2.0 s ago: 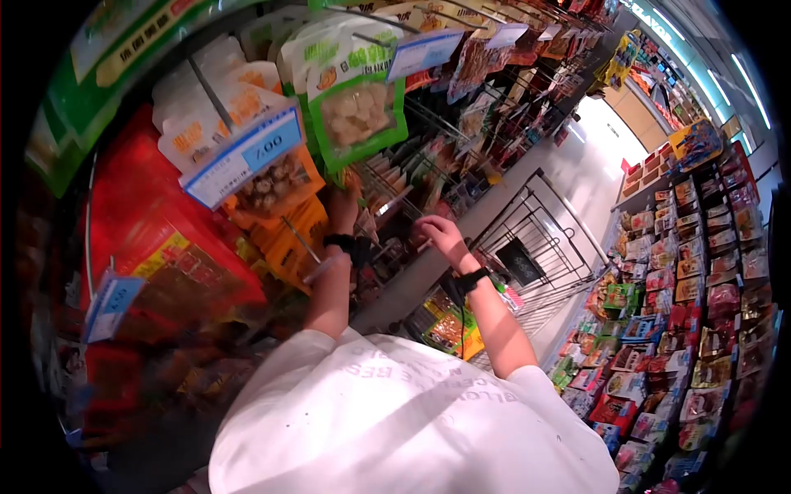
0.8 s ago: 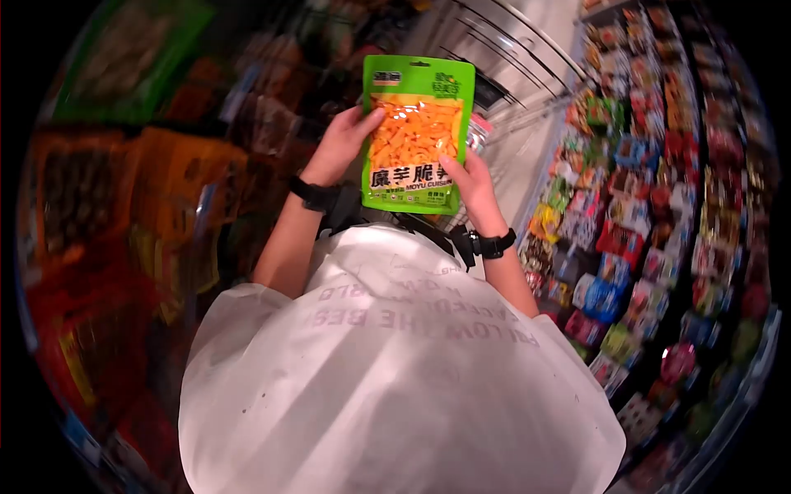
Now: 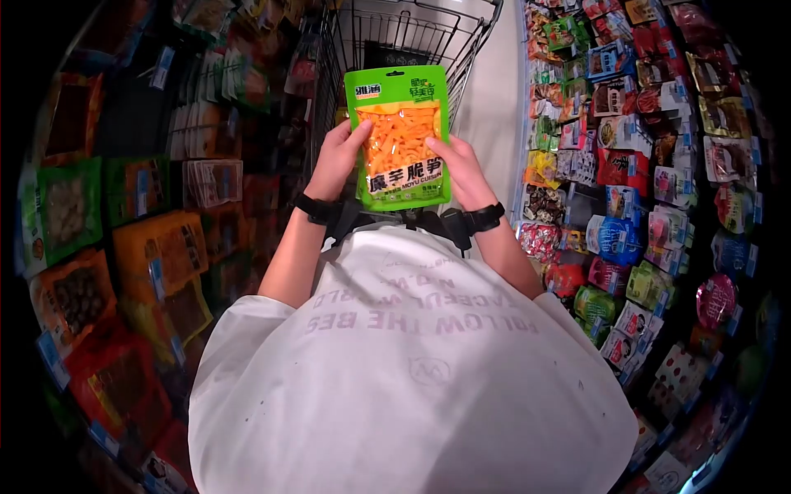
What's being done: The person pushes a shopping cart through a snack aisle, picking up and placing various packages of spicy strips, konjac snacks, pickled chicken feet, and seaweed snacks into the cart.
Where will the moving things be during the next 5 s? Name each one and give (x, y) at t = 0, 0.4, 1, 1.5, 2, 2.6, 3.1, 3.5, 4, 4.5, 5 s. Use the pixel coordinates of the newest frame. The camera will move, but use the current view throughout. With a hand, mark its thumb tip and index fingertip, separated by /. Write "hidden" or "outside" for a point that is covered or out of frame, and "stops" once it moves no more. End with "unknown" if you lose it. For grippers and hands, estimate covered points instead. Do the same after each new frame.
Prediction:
green konjac snack pouch: (400, 136) (379, 175) (372, 168) (376, 175) (384, 48) stops
green pickled chicken feet pack: hidden hidden (213, 1) (213, 1) (213, 1) (213, 1) (213, 1) (213, 1) outside outside outside
left hand: (367, 121)/(378, 123) (362, 163)/(366, 162) (340, 184)/(339, 181) (321, 182)/(325, 181) (347, 166)/(351, 165) (317, 112)/(323, 110) (270, 150)/(274, 138) (243, 87)/(247, 83) (209, 9)/(187, 14) (214, 2)/(211, 9) outside
right hand: (429, 137)/(420, 132) (405, 160)/(398, 159) (389, 162)/(389, 163) (395, 172)/(396, 177) (401, 194)/(401, 198) (472, 159)/(461, 158) (440, 155)/(435, 152) (452, 133)/(451, 134) (435, 81)/(432, 87) (425, 58)/(420, 63) outside

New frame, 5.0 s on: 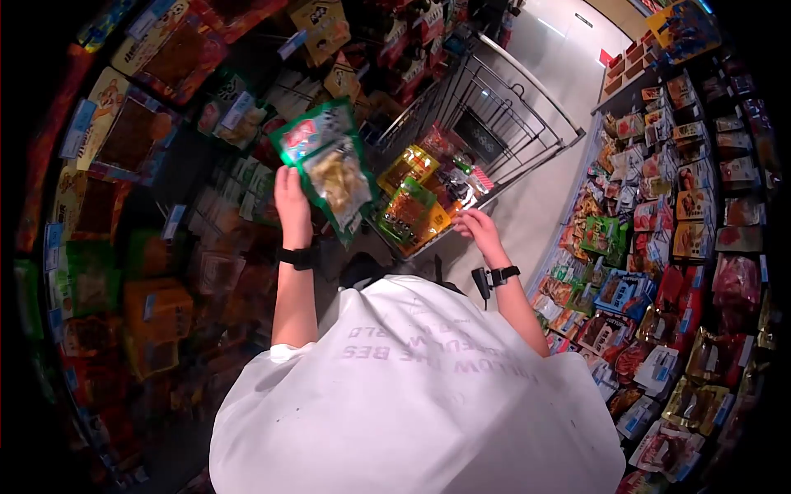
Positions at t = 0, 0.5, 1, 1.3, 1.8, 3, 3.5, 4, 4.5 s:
green pickled chicken feet pack: (328, 169) (420, 206) (446, 218) (439, 191) (390, 183) (381, 197) stops
green pickled chicken feet pack: (232, 114) (232, 114) (232, 114) (232, 114) (232, 114) (232, 114) (233, 115) (232, 114) (275, 127)
wire shopping cart: (463, 154) (463, 154) (464, 146) (449, 148) (433, 173) (440, 150) stops
left hand: (293, 165)/(301, 160) (382, 172)/(392, 174) (384, 183)/(388, 184) (378, 206)/(381, 199) (381, 231)/(386, 222) (279, 97)/(280, 89) (219, 144)/(215, 141) (211, 134)/(206, 140) (227, 133)/(230, 126)
right hand: (465, 213)/(458, 210) (455, 216)/(445, 210) (461, 227)/(459, 225) (451, 203)/(449, 205) (390, 192)/(395, 191) (426, 218)/(421, 220) (415, 177)/(411, 178) (446, 165)/(438, 165) (407, 150)/(403, 138)

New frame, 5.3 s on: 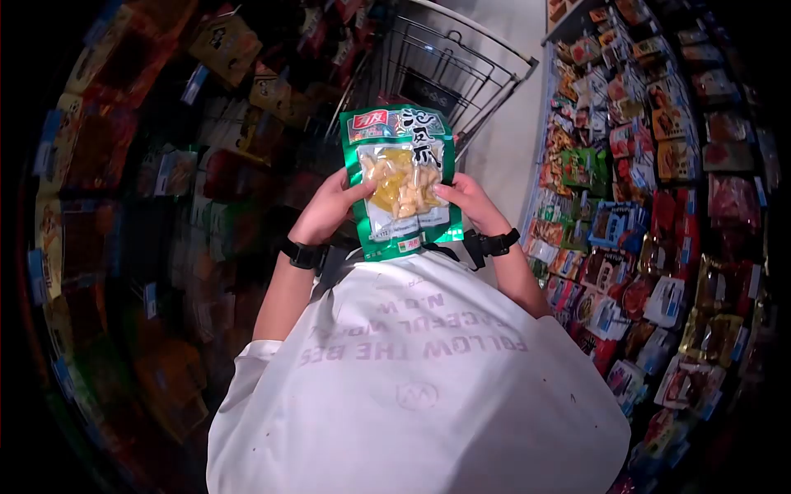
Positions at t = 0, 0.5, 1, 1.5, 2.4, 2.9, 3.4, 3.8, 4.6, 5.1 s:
green pickled chicken feet pack: (400, 182) (445, 175) (452, 181) (353, 177) (360, 170) (372, 132) stops
left hand: (368, 177)/(374, 166) (426, 180)/(426, 169) (417, 177)/(426, 164) (309, 184)/(314, 180) (316, 217)/(317, 214) (298, 208)/(303, 207) (295, 163)/(304, 163) (285, 137)/(290, 138) (221, 65)/(221, 67) (214, 61)/(205, 64)
right hand: (433, 182)/(426, 181) (561, 266)/(557, 261) (507, 207)/(499, 188) (376, 190)/(375, 178) (363, 171)/(366, 169) (361, 211)/(361, 213) (396, 208)/(395, 212) (438, 172)/(438, 175) (462, 123)/(456, 124) (407, 45)/(401, 49)

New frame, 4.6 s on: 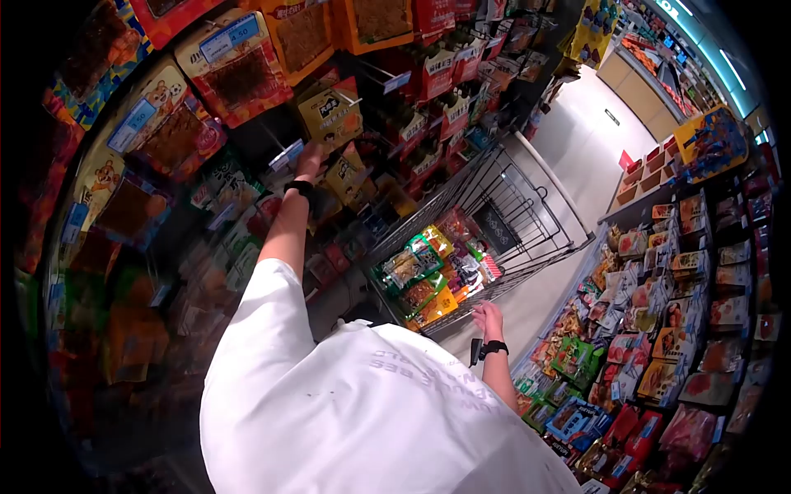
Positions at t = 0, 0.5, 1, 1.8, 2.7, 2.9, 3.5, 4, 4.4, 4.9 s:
gold konjac snack pouch: (331, 115) (337, 114) (364, 135) (459, 232) (478, 247) (476, 257) stops
gold konjac snack pouch: hidden hidden hidden (327, 116) (327, 116) (327, 116) (327, 116) (325, 117) (360, 138) (394, 202)
left hand: (320, 139)/(319, 137) (317, 127)/(309, 122) (355, 140)/(361, 147) (452, 237)/(450, 234) (419, 289)/(418, 292) (402, 290)/(401, 292) (352, 229)/(352, 225) (319, 134)/(309, 126) (336, 133)/(339, 128) (377, 194)/(382, 189)
right hand: (485, 302)/(481, 299) (476, 226)/(470, 224) (406, 185)/(422, 172) (475, 250)/(471, 245) (488, 254)/(488, 254) (484, 264)/(487, 267) (448, 278)/(445, 281) (435, 241)/(430, 241) (405, 179)/(409, 175) (404, 229)/(402, 222)

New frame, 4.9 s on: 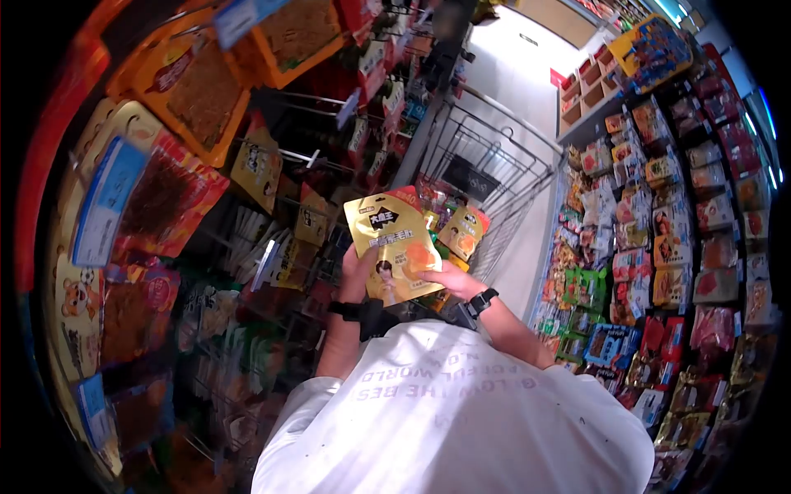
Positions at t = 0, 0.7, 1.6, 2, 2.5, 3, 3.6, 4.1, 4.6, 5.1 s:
gold konjac snack pouch: (394, 245) (435, 231) (459, 226) (458, 225) (454, 222) (468, 211) (482, 141) stops
wire shopping cart: (470, 198) (470, 198) (470, 198) (470, 198) (470, 198) (470, 198) (470, 198) (469, 184) (469, 164) (484, 111)
left hand: (374, 243)/(375, 234) (419, 252)/(418, 248) (451, 267)/(452, 270) (432, 238)/(434, 241) (439, 223)/(438, 224) (451, 210)/(450, 210) (436, 218)/(438, 222) (426, 109)/(420, 105) (386, 73)/(372, 68) (385, 70)/(381, 79)
right hand: (421, 271)/(412, 262) (454, 248)/(449, 246) (462, 250)/(460, 252) (461, 240)/(455, 243) (462, 231)/(459, 233) (474, 230)/(471, 230) (461, 248)/(459, 249) (462, 261)/(459, 262) (468, 262)/(467, 254) (529, 203)/(520, 203)

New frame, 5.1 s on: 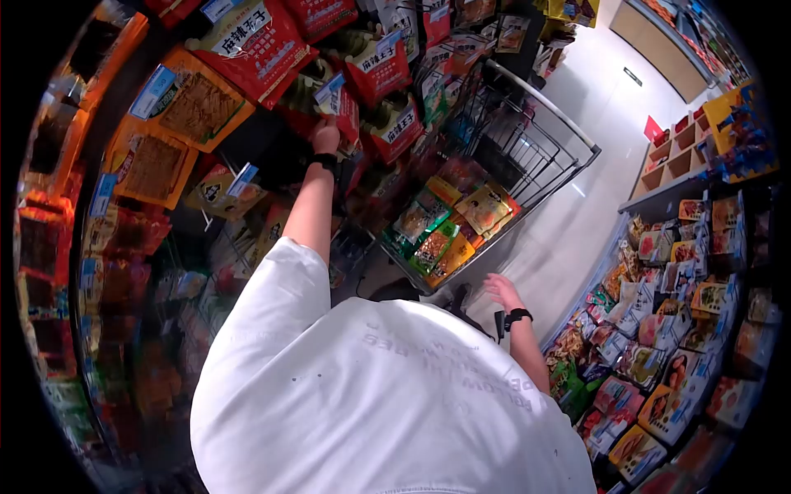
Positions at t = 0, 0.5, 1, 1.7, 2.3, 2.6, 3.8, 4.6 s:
red spicy strips bag: (324, 105) (447, 176) (410, 186) (437, 155) (464, 152) (494, 136) (467, 135) (467, 135)
red spicy strips bag: hidden (323, 107) (323, 107) (323, 107) (323, 107) (323, 107) (323, 107) (356, 126)
left hand: (329, 111)/(334, 116) (398, 151)/(407, 154) (370, 170)/(377, 171) (409, 160)/(414, 160) (424, 159)/(428, 160) (429, 187)/(431, 187) (310, 128)/(295, 120) (314, 123)/(321, 124)
right hand: (488, 279)/(484, 274) (517, 243)/(508, 237) (454, 217)/(445, 218) (439, 185)/(438, 188) (469, 173)/(465, 176) (486, 160)/(486, 161) (415, 130)/(408, 132) (373, 126)/(379, 111)

